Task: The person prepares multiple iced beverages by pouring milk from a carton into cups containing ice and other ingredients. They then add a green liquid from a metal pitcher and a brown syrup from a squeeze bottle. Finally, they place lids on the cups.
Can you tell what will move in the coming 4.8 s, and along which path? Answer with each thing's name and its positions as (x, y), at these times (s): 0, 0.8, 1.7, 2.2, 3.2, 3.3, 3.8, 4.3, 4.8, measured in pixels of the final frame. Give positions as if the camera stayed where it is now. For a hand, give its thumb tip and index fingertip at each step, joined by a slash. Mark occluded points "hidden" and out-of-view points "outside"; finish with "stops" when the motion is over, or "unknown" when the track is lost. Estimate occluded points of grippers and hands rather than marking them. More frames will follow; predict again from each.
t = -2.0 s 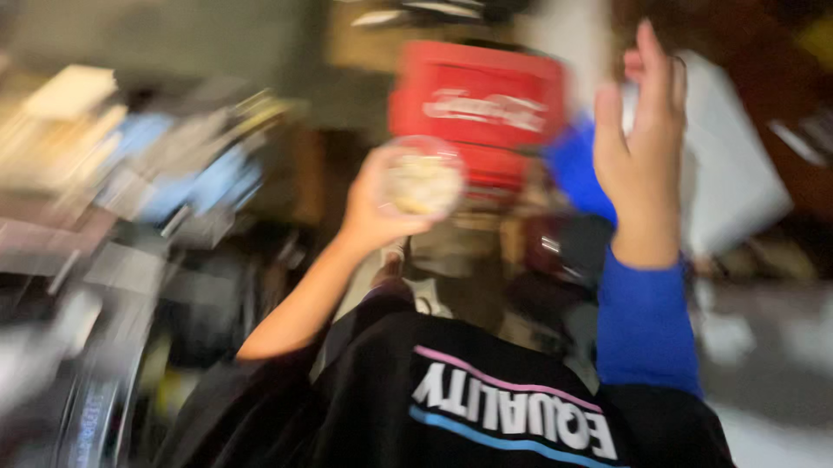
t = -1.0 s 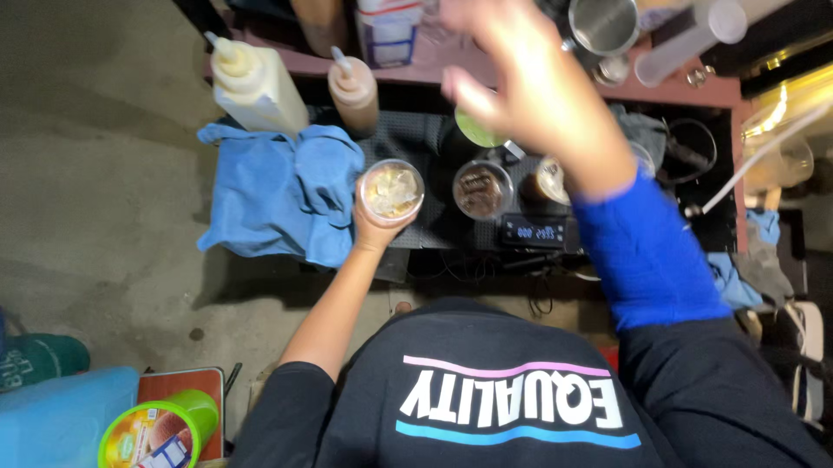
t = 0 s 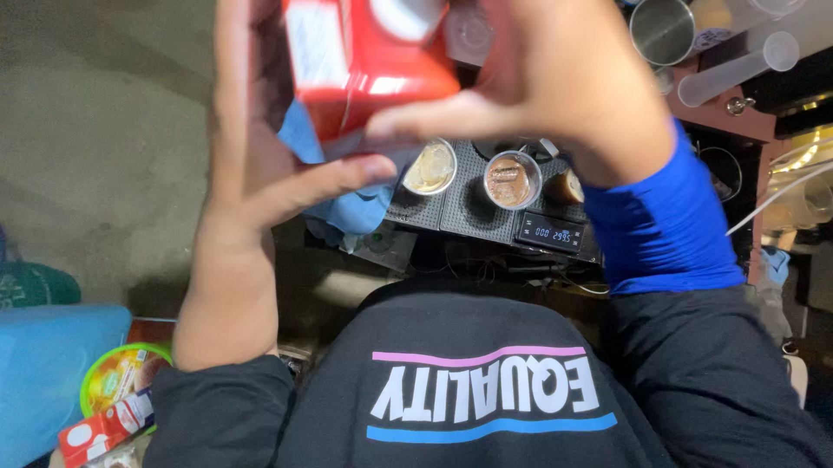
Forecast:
red milk carton: (368, 72) (382, 231) (381, 193) (378, 194) (379, 190) (378, 191) (370, 194) (375, 193) (379, 192)
small white carton cap: (406, 13) (437, 217) (492, 257) (495, 254) (495, 253) (495, 253) (494, 255) (492, 256) (490, 263)
left hand: (389, 150)/(278, 9) (387, 266)/(364, 198) (398, 219)/(371, 160) (401, 219)/(374, 162) (399, 219)/(374, 159) (397, 217)/(372, 158) (391, 221)/(363, 161) (397, 221)/(369, 157) (398, 215)/(373, 154)
right hand: (416, 135)/(444, 26) (443, 234)/(436, 208) (494, 269)/(490, 248) (497, 267)/(494, 246) (497, 266)/(495, 246) (498, 266)/(494, 247) (496, 267)/(493, 247) (495, 268)/(491, 250) (491, 276)/(490, 257)

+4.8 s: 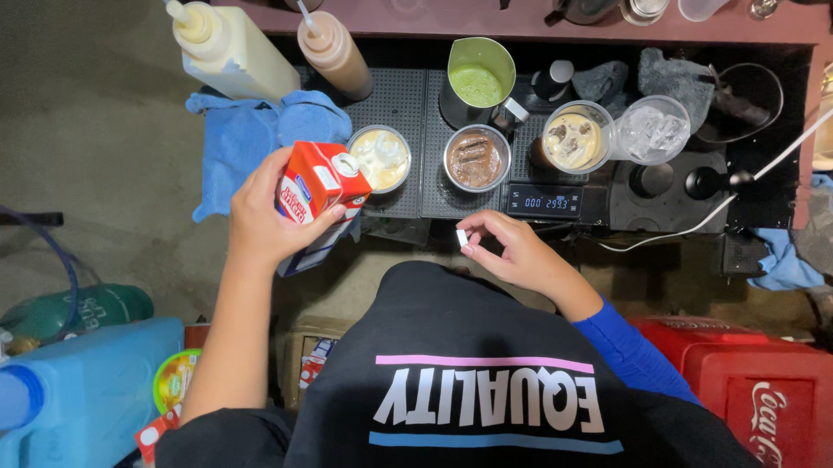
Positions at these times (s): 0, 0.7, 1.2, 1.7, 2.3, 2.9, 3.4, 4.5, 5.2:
red milk carton: (319, 187) (440, 208) (436, 203) (429, 190) (440, 192) (424, 195) (519, 189) (535, 183) (540, 183)
small white carton cap: (462, 238) (557, 245) (583, 241) (580, 237) (581, 236) (577, 238) (603, 239) (639, 226) (637, 222)
left hand: (343, 209)/(295, 151) (461, 233)/(420, 174) (459, 222)/(415, 174) (451, 208)/(408, 157) (463, 213)/(425, 160) (446, 210)/(401, 160) (540, 215)/(500, 148) (555, 204)/(511, 149) (560, 204)/(519, 148)
right hand: (465, 252)/(462, 231) (537, 259)/(530, 240) (553, 256)/(546, 237) (550, 253)/(544, 235) (552, 252)/(545, 234) (546, 254)/(540, 236) (567, 256)/(559, 237) (597, 247)/(590, 230) (594, 245)/(588, 228)

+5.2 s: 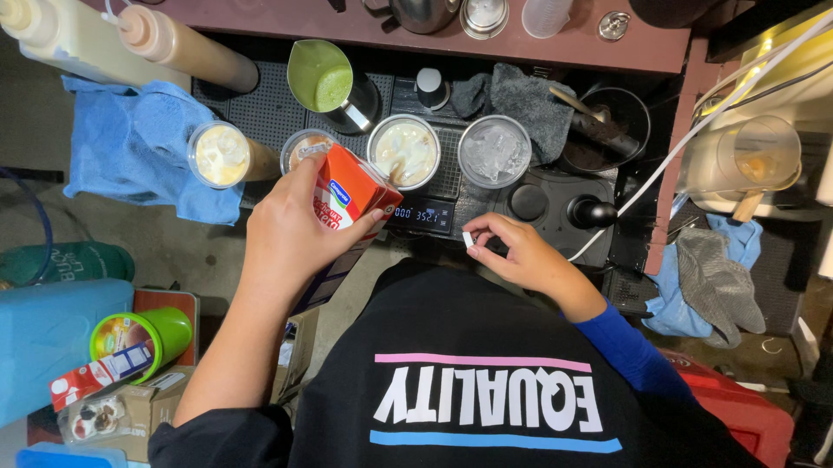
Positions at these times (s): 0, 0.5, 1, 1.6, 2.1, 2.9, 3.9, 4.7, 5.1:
red milk carton: (349, 192) (350, 192) (349, 192) (331, 232) (296, 257) (291, 240) (386, 242) (374, 230) (376, 227)
small white carton cap: (469, 239) (471, 240) (471, 244) (457, 191) stops
metal matcha pitcher: (329, 83) (329, 83) (329, 83) (329, 83) (347, 57) (362, 28) (598, 219) (629, 105) (624, 101)
left hand: (376, 215)/(320, 154) (376, 216)/(320, 152) (374, 213)/(319, 153) (350, 266)/(297, 200) (319, 282)/(260, 230) (309, 269)/(261, 207) (394, 274)/(367, 210) (384, 259)/(353, 199) (385, 256)/(354, 195)
right hand: (471, 251)/(467, 231) (473, 251)/(470, 232) (473, 252)/(469, 232) (455, 226)/(469, 195) (384, 102)/(400, 98) (479, 46)/(495, 88) (672, 255)/(665, 286) (664, 65)/(709, 79) (656, 53)/(700, 61)

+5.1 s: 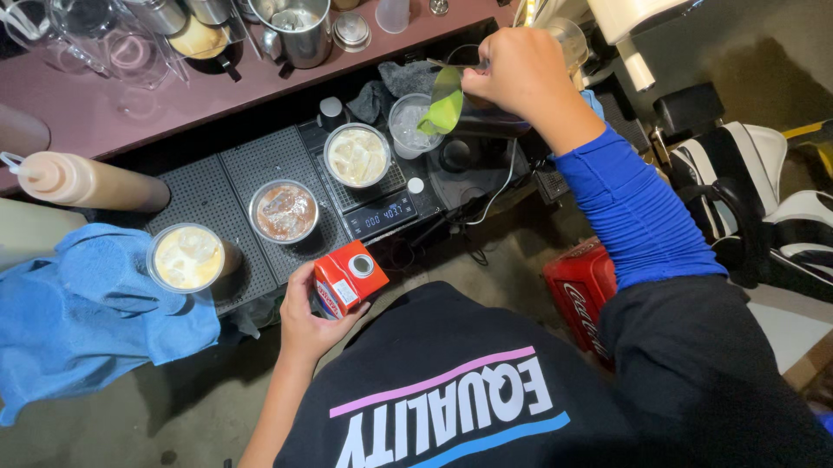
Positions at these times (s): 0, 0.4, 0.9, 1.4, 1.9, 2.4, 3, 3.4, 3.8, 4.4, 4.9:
metal matcha pitcher: (469, 104) (468, 104) (467, 102) (466, 101) (466, 100) (468, 100) (462, 96) (459, 94) (494, 108) (470, 95) (469, 89)
right hand: (468, 74)/(492, 69) (468, 74)/(493, 73) (465, 73)/(488, 69) (465, 70)/(489, 67) (463, 67)/(487, 67) (465, 67)/(489, 67) (452, 68)/(478, 60) (450, 70)/(472, 63) (514, 69)/(540, 70) (465, 68)/(485, 64) (452, 78)/(469, 66)

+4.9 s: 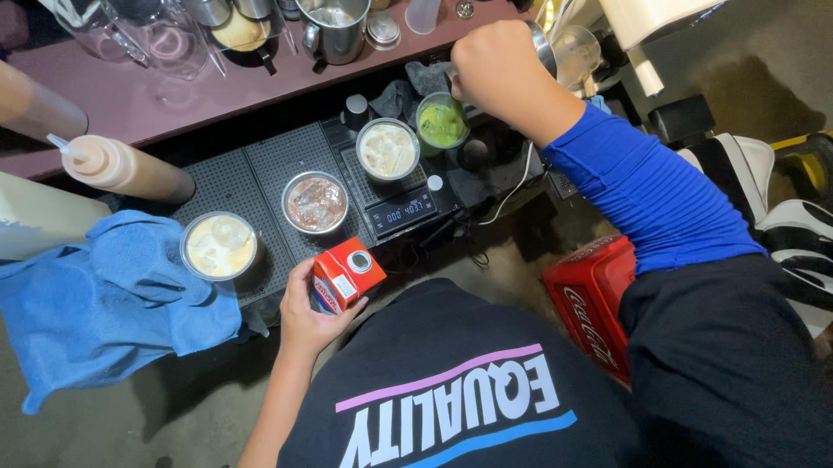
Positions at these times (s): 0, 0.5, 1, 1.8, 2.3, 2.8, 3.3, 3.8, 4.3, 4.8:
red milk carton: (346, 276) (341, 278) (341, 286) (325, 312) (88, 102) (47, 44) (89, 74) hidden hidden hidden
metal matcha pitcher: (479, 91) (498, 113) (341, 75) (247, 152) stops
clear plastic cup with ice for matcha: (441, 124) (441, 124) (441, 124) (441, 124) (441, 124) (441, 124) (473, 115) (625, 234) (765, 407) outside
left hand: (363, 300)/(313, 259) (358, 301)/(308, 261) (354, 311)/(299, 275) (336, 336)/(272, 309) (125, 146)/outside (76, 52)/outside (97, 62)/(67, 72) (512, 294)/(528, 203) (675, 431)/(707, 385) outside
right hand: (461, 81)/(477, 70) (503, 85)/(529, 88) (437, 37)/(436, 52) (296, 120)/(278, 102) (485, 116)/(492, 78) (469, 154)/(485, 85) (441, 159)/(459, 89) (535, 269)/(595, 215) (681, 404)/(781, 398) outside

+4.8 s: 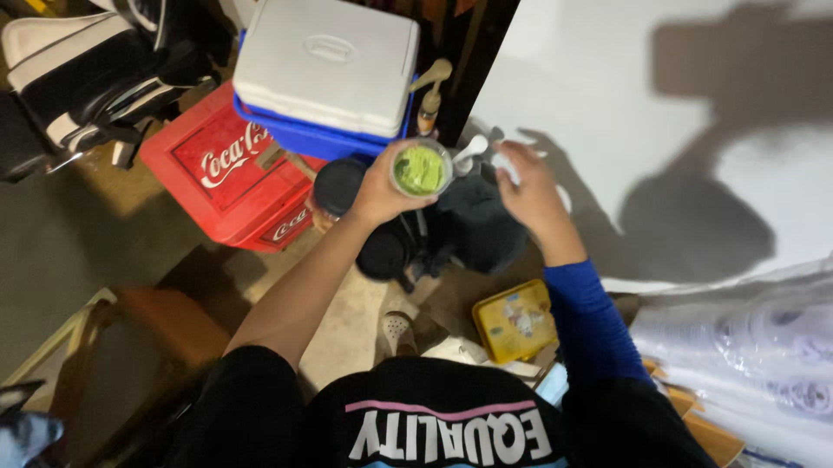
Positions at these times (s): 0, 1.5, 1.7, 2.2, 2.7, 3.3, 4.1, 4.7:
clear plastic cup with ice for matcha: (420, 170) (441, 173) (429, 189) (127, 414) outside outside outside hidden
white plastic spoon: (470, 149) (488, 155) (509, 169) (509, 169) hidden hidden hidden hidden
left hand: (434, 200)/(414, 144) (448, 203)/(437, 153) (441, 217)/(428, 166) (208, 397)/(140, 348) outside outside unknown
right hand: (497, 167)/(493, 140) (503, 185)/(492, 147) (503, 190)/(502, 139) (151, 425)/(60, 356) outside outside unknown

